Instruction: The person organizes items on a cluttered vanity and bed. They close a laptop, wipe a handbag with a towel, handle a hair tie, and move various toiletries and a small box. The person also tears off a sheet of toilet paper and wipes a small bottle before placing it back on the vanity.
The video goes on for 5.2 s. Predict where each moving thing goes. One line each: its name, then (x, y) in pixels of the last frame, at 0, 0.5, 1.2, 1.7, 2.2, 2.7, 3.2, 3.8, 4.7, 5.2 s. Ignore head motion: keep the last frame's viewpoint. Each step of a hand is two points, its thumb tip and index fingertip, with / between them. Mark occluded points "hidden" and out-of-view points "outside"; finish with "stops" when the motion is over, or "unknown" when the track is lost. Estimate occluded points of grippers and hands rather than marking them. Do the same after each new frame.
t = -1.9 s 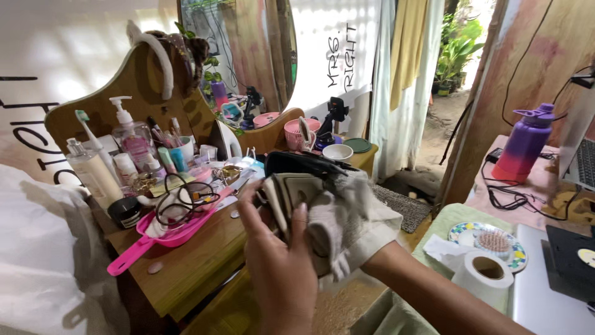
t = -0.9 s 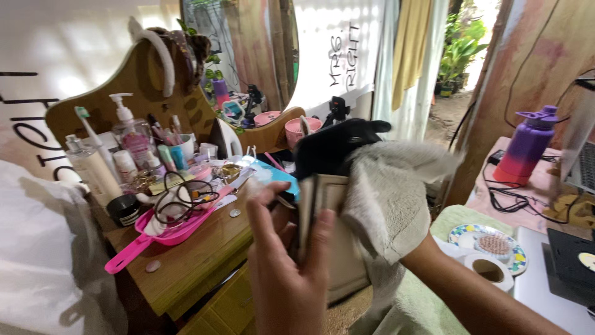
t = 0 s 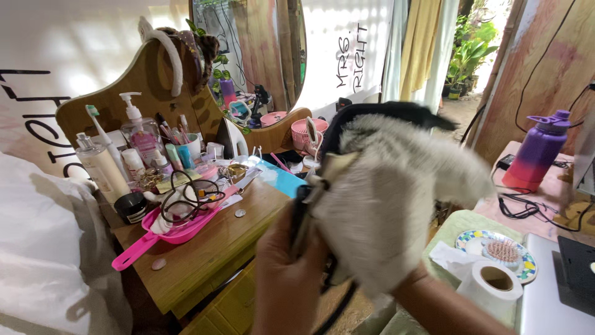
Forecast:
cream and black handbag: (349, 177) (285, 182) (328, 185) (295, 204) (239, 235) (232, 186) (224, 187) (141, 212) outside outside
light grey towel: (386, 195) (355, 283) (326, 281) (338, 329) outside (240, 298) (236, 278) (205, 276) (216, 263) (206, 233)
left hand: (333, 220)/(332, 199) (223, 206)/(234, 193) (281, 235)/(262, 207) (285, 259)/(248, 212) outside/(121, 218) (200, 226)/(148, 162) (169, 210)/(131, 172) (10, 263)/(11, 271) outside (199, 274)/(201, 248)
right hand: (373, 191)/(362, 184) (378, 187)/(354, 190) (372, 187)/(332, 190) (359, 188)/(313, 211) (281, 224)/(252, 239) (239, 176)/(228, 188) (207, 173)/(213, 175) (191, 204)/(180, 217) (209, 189)/(197, 206) (248, 154)/(214, 164)

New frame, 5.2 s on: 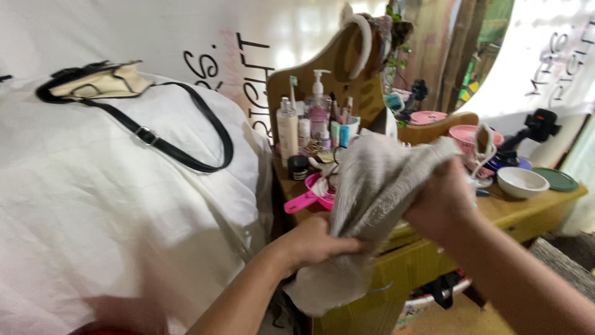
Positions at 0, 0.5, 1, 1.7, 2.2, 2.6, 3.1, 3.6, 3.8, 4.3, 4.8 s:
light grey towel: (367, 209) (249, 241) (277, 207) (298, 174) (315, 150) (318, 161) stops
black cable with yellow plugs: (345, 170) (345, 170) (345, 170) (336, 145) (408, 114) (486, 120) (546, 105) (522, 103) (569, 129) (525, 192) (479, 154)
left hand: (362, 242)/(355, 221) (244, 187)/(258, 195) (290, 155)/(273, 143) (313, 138)/(306, 129) (346, 108)/(327, 107) (418, 101)/(405, 90) (477, 95)/(479, 105) (477, 147)/(482, 158) (492, 193)/(487, 194) (531, 214)/(522, 214) (468, 128)/(468, 138)
right hand: (436, 149)/(390, 149) (452, 236)/(430, 238) (432, 204)/(416, 209) (361, 175)/(357, 170) (443, 91)/(435, 97) (526, 64)/(506, 72) outside outside/(593, 124) outside/(563, 120) (543, 171)/(531, 190) (508, 127)/(497, 133)

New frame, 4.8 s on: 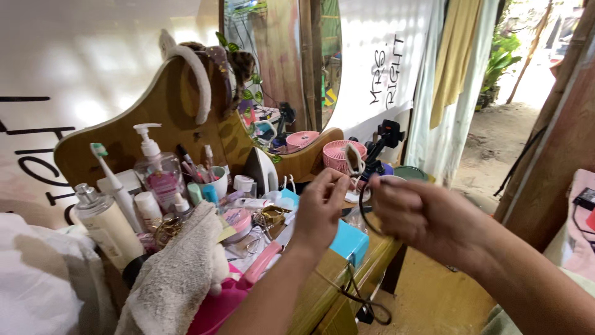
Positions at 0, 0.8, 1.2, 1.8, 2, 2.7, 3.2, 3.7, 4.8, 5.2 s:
black cable with yellow plugs: (367, 209) (372, 175) (390, 217) (451, 220) (440, 190) (421, 227) (434, 183) (393, 221) (399, 209) (391, 209)
left hand: (347, 180)/(349, 189) (389, 242)/(398, 242) (400, 180)/(394, 179) (439, 187)/(441, 204) (428, 232)/(433, 241) (439, 187)/(442, 193) (452, 252)/(457, 262) (404, 172)/(400, 178) (385, 195)/(391, 200) (375, 187)/(373, 195)
right hand: (388, 176)/(380, 189) (399, 135)/(383, 136) (396, 190)/(384, 213) (492, 184)/(497, 193) (484, 157)/(488, 161) (442, 193)/(440, 211) (448, 139)/(441, 155) (401, 190)/(395, 211) (399, 189)/(392, 193) (405, 179)/(405, 196)

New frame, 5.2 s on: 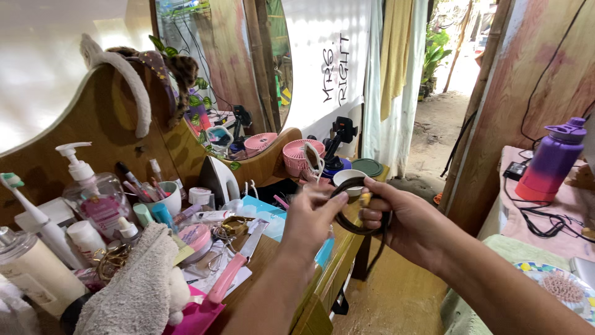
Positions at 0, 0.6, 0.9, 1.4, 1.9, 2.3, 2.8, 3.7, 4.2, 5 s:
black cable with yellow plugs: (360, 207) (378, 216) (372, 226) (371, 228) (354, 217) (348, 222) (351, 209) (355, 214) (356, 205) outside
left hand: (343, 187)/(342, 195) (339, 193)/(333, 195) (350, 203)/(344, 204) (338, 205)/(344, 204) (343, 204)/(348, 215) (327, 198)/(335, 217) (322, 197)/(337, 219) (337, 202)/(352, 215) (332, 196)/(349, 211) (550, 274)/(552, 283)
right hand: (370, 176)/(372, 193) (386, 180)/(388, 204) (370, 191)/(382, 211) (371, 188)/(371, 207) (349, 199)/(351, 204) (358, 219)/(361, 224) (378, 199)/(367, 208) (370, 201)/(366, 205) (370, 216)/(360, 219) outside

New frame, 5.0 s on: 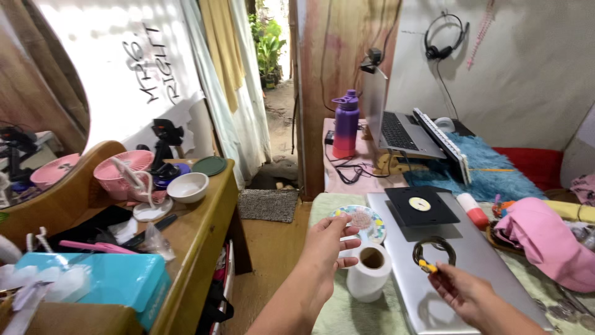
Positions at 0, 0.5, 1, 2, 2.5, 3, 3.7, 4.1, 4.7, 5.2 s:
black cable with yellow plugs: (433, 254) (436, 270) hidden hidden hidden hidden hidden hidden hidden hidden
clear plastic blister pack: hidden hidden hidden hidden outside outside outside (196, 221) hidden hidden
green packaging card: outside outside outside outside outside outside (119, 160) (184, 201) (208, 213) (195, 213)
left hand: (345, 218)/(351, 223) (323, 212)/(327, 210) (97, 267)/(107, 260) (32, 303)/(11, 265) outside outside outside (91, 198)/(149, 204) (93, 243)/(93, 229) outside
right hand: (442, 264)/(440, 270) (448, 250)/(456, 241) (242, 215)/(240, 211) (57, 299)/(65, 278) (65, 265)/(67, 254) outside (111, 164)/(120, 163) (169, 189)/(180, 191) (182, 201)/(190, 211) (176, 202)/(182, 208)

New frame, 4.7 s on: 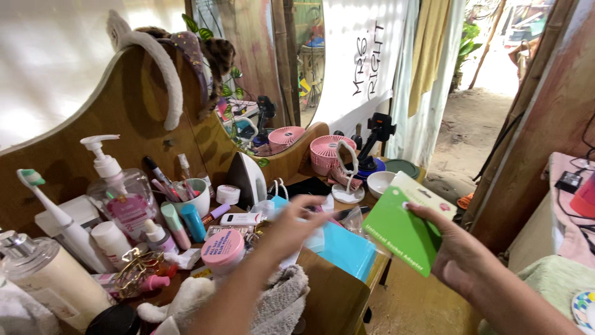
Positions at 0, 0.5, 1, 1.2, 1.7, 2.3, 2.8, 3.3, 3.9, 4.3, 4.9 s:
light grey towel: (270, 302) (270, 302) (270, 302) (270, 302) (270, 302) (270, 302) (270, 302) outside (353, 148) (326, 213) (262, 255)
green packaging card: (407, 223) (397, 220) (401, 224) (407, 229) (402, 228) (352, 194) (349, 217) hidden hidden hidden hidden
round pink powder jar: (223, 250) (228, 229) (328, 254) (325, 256) (321, 269) stops
small white plush toy: (184, 300) (184, 300) (184, 300) (184, 300) (184, 300) (184, 300) (184, 300) (199, 318) outside (182, 246) (232, 262)
left hand: (331, 217)/(323, 202) (242, 229)/(231, 218) (335, 281)/(332, 235) (345, 275)/(324, 218) (308, 224)/(297, 210) (287, 226)/(278, 217) (185, 250)/(180, 242) (202, 312)/(191, 276) outside/(219, 288) (192, 253)/(189, 225) (235, 254)/(216, 220)
right hand: (413, 207)/(407, 218) (403, 205)/(399, 212) (407, 211)/(401, 215) (412, 215)/(404, 219) (417, 225)/(413, 230) (376, 186)/(367, 194) (283, 204)/(278, 201) outside/(205, 281) (364, 141)/(354, 146) (337, 172)/(341, 182) (243, 312)/(231, 304)

